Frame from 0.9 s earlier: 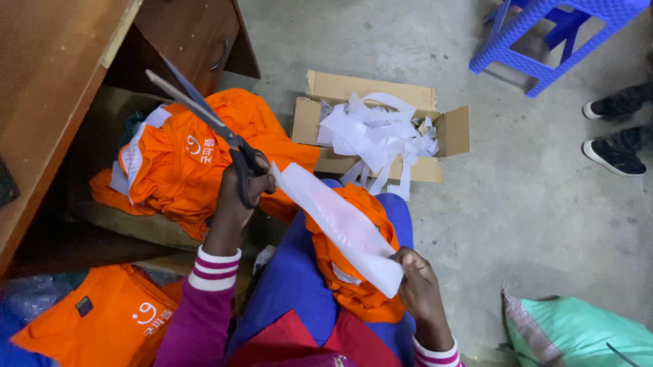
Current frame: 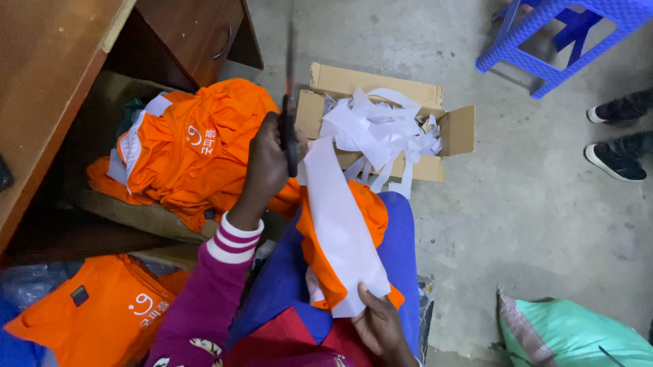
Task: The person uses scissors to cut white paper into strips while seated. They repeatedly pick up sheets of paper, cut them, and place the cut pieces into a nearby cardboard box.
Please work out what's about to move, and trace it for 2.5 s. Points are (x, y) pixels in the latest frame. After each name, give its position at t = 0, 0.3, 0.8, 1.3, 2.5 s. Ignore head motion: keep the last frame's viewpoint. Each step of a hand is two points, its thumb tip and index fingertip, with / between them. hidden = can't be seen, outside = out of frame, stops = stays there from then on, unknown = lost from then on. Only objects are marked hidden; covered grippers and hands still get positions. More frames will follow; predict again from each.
black-handled scissors: (289, 107) (286, 168) (340, 181) (295, 183) (318, 274)
white paper sheet: (340, 226) (357, 211) (369, 207) (366, 187) (340, 190)
orange T-shirt: (352, 250) (338, 244) (368, 244) (373, 242) (367, 238)
left hand: (310, 149)/(294, 136) (308, 207)/(297, 204) (355, 202)/(362, 203) (316, 216)/(307, 226) (325, 312)/(329, 325)
right hand: (364, 290)/(361, 265) (374, 274)/(356, 255) (364, 270)/(356, 252) (363, 241)/(359, 224) (341, 246)/(331, 270)

